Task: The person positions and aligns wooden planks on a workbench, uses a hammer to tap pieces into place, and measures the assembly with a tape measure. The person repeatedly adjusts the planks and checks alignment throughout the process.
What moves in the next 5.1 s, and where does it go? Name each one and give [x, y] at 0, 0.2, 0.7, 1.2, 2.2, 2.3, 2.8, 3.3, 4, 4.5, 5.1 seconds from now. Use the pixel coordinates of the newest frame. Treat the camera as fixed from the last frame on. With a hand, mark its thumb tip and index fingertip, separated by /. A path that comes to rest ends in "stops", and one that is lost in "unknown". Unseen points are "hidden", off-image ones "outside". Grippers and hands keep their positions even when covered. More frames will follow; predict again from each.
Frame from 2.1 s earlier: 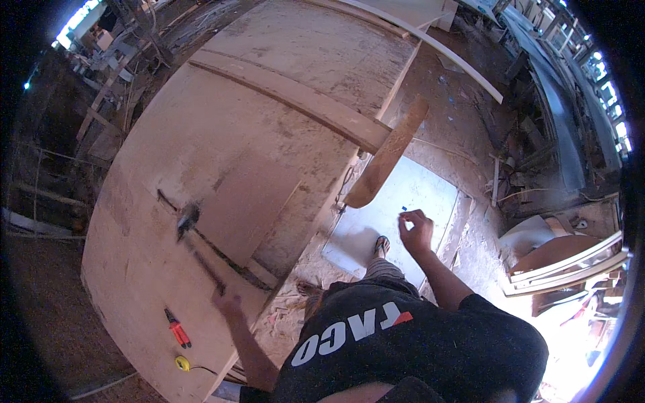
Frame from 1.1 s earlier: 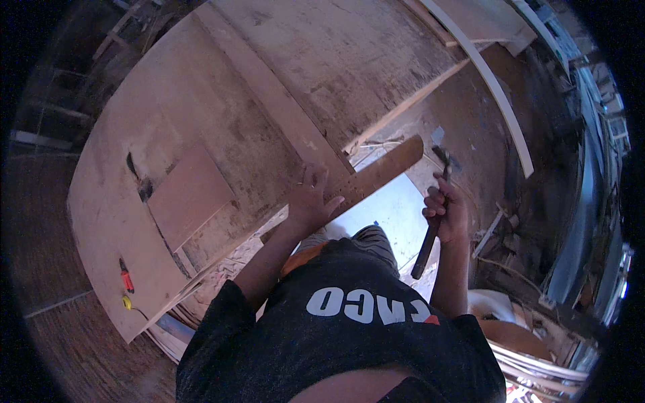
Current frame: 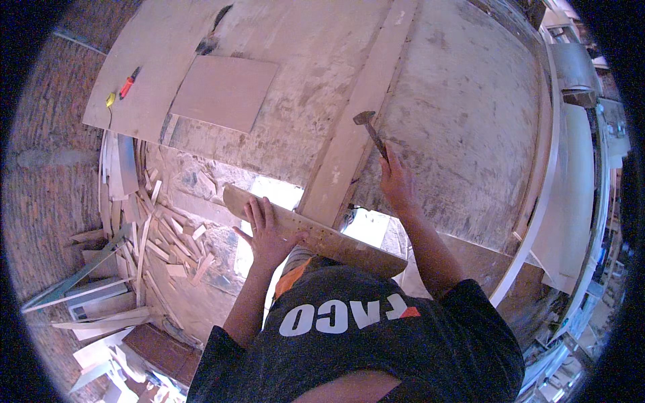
hammer with dark wooden handle: [378, 143] [372, 143] [375, 138] [375, 139] [375, 147] [381, 153] [420, 61] [425, 38] [407, 35] [412, 26] [472, 110]
T-shaped wooden guide fence: [361, 116] [361, 115] [362, 115] [360, 117] [366, 103] [366, 103] [369, 87] [377, 91] [367, 91] [371, 89] [370, 85]
left hand: [307, 235]/[262, 200] [306, 234]/[262, 199] [308, 235]/[264, 199] [307, 235]/[263, 199] [327, 201]/[285, 168] [347, 185]/[318, 152] [363, 167]/[347, 135] [367, 171]/[355, 138] [360, 171]/[348, 138] [362, 171]/[349, 139] [354, 171]/[342, 140]
right hand: [384, 160]/[388, 142] [378, 160]/[382, 141] [386, 160]/[389, 139] [384, 161]/[385, 141] [382, 164]/[386, 146] [384, 172]/[390, 155] [417, 83]/[422, 67] [425, 53]/[428, 40] [407, 54]/[409, 41] [414, 48]/[415, 32] [465, 127]/[468, 123]

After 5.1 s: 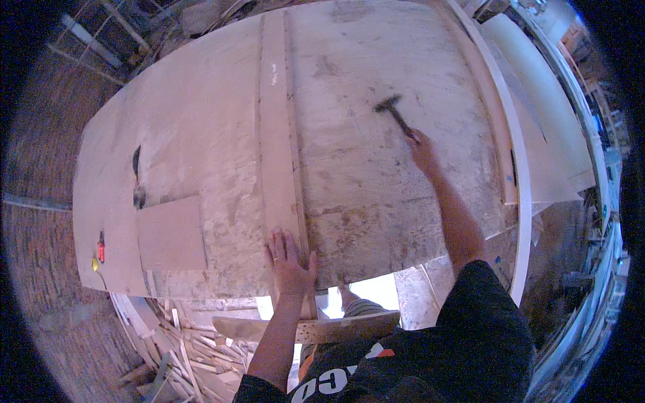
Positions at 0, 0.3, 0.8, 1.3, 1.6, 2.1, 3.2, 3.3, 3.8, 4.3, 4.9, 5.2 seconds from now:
hammer with dark wooden handle: [400, 121] [489, 175] [498, 197] [498, 197] [498, 197] [498, 197] [498, 197] [498, 197] [498, 197] hidden hidden hidden
T-shaped wooden guide fence: [281, 171] [282, 173] [289, 208] [282, 222] [316, 245] [347, 190] [403, 154] [404, 152] [409, 100] stops
left hand: [312, 255]/[286, 234] [315, 254]/[289, 232] [231, 307]/[219, 305] [230, 345]/[244, 332] [272, 341]/[282, 337] [265, 310]/[274, 307] [349, 277]/[351, 285] [354, 280]/[357, 286] [266, 332]/[263, 334] [259, 356]/[263, 358] [160, 316]/[160, 318] [121, 260]/[111, 253]
right hand: [406, 138]/[408, 130] [474, 207]/[482, 193] [344, 329]/[353, 306] [334, 344]/[350, 317] [347, 362]/[381, 340] [420, 298]/[416, 297] [474, 249]/[474, 252] [473, 246]/[473, 247] [449, 238]/[456, 232] [263, 209]/[260, 201] [151, 249]/[147, 245] [181, 278]/[182, 274]

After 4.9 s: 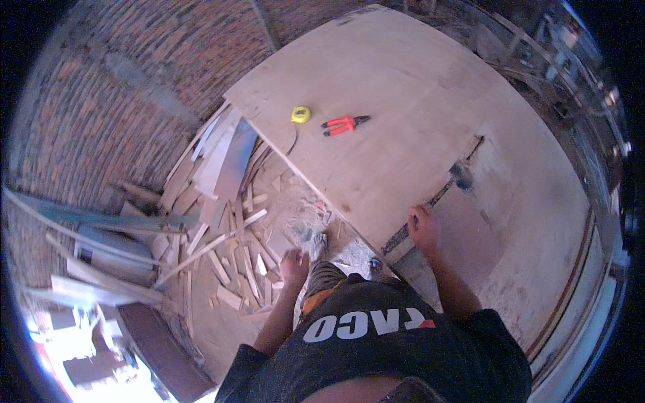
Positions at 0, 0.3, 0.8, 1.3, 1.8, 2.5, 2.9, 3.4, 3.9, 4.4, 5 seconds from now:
red-handled pliers: [345, 124] [345, 124] [347, 137] [410, 279] [386, 385] [329, 400] outside outside outside [178, 385] [174, 386]
left hand: [307, 254]/[300, 253] [330, 162]/[322, 139] [351, 147]/[344, 133] [400, 287]/[405, 272] [376, 378]/[380, 377] [324, 393]/[328, 397] outside outside outside outside outside
right hand: [411, 217]/[413, 210] [429, 280]/[432, 279] [338, 350]/[337, 351] [339, 374]/[339, 372] [294, 383]/[294, 382] [261, 293]/[258, 290] [238, 336]/[237, 331] outside outside [176, 387]/[177, 385] [183, 373]/[183, 372]

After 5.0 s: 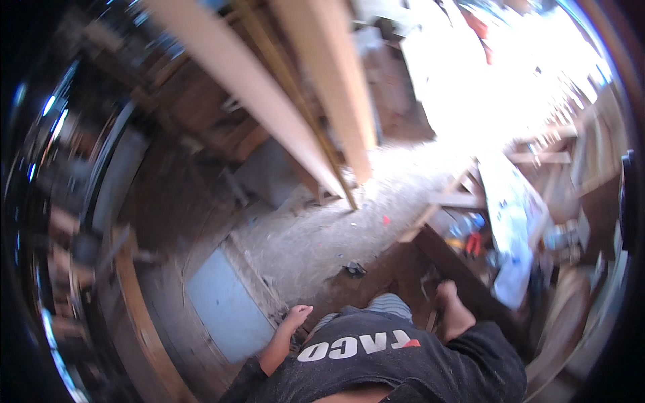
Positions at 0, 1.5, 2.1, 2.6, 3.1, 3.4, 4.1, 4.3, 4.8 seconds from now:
left hand: [313, 307]/[311, 310] [253, 377]/[259, 379] outside outside outside outside outside outside outside
right hand: [437, 294]/[440, 290] [176, 287]/[178, 287] [196, 329]/[198, 326] [151, 367]/[147, 366] [169, 399]/[165, 396] [168, 399]/[164, 396] outside outside outside

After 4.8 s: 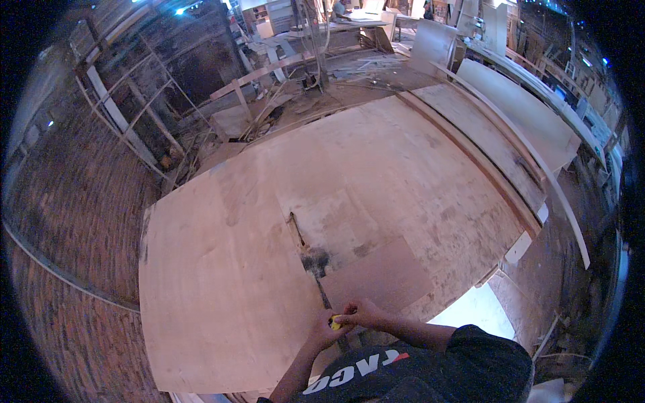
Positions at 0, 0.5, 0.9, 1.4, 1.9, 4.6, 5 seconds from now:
T-shaped wooden guide fence: [481, 159] [481, 159] [481, 159] [481, 159] [481, 159] [483, 176] [494, 168]
yellow tape measure: [336, 322] [272, 319] [235, 314] [274, 284] [281, 261] [452, 292] [459, 280]
left hand: [349, 327]/[338, 319] [281, 323]/[275, 317] [240, 324]/[236, 321] [279, 290]/[270, 291] [289, 261]/[276, 259] [410, 294]/[411, 301] [417, 283]/[418, 290]
right hand: [338, 322]/[346, 320] [406, 256]/[408, 251] [497, 200]/[498, 199] [374, 234]/[373, 236] [405, 209]/[406, 212] [505, 246]/[515, 253] [516, 233]/[525, 238]

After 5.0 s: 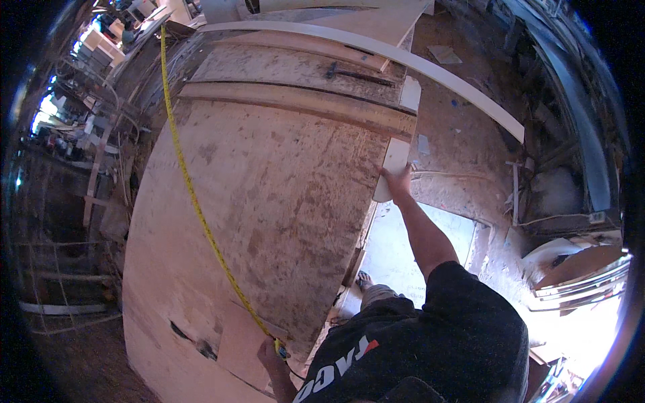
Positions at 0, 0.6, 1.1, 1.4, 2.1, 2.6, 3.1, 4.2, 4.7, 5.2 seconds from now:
T-shaped wooden guide fence: [307, 103] [309, 97] [309, 96] [294, 79] stops
yellow tape measure: [280, 349] [276, 351] [280, 358] [279, 359] outside [220, 398] [206, 369] [202, 355] [200, 351] [198, 350]
left hand: [268, 338]/[276, 341] [264, 342]/[273, 344] [272, 351]/[280, 353] [279, 358]/[283, 359] [259, 400]/[257, 401] [223, 393]/[220, 396] [208, 367]/[204, 370] [201, 352]/[195, 357] [201, 348]/[196, 352] [200, 347]/[194, 351]
right hand: [378, 170]/[399, 161] [423, 141]/[422, 141] [396, 141]/[408, 140] [323, 238]/[323, 232] [250, 361]/[257, 362] [236, 300]/[240, 304] [233, 277]/[235, 279] [225, 270]/[226, 270] [220, 282]/[221, 281] [214, 288]/[217, 288]

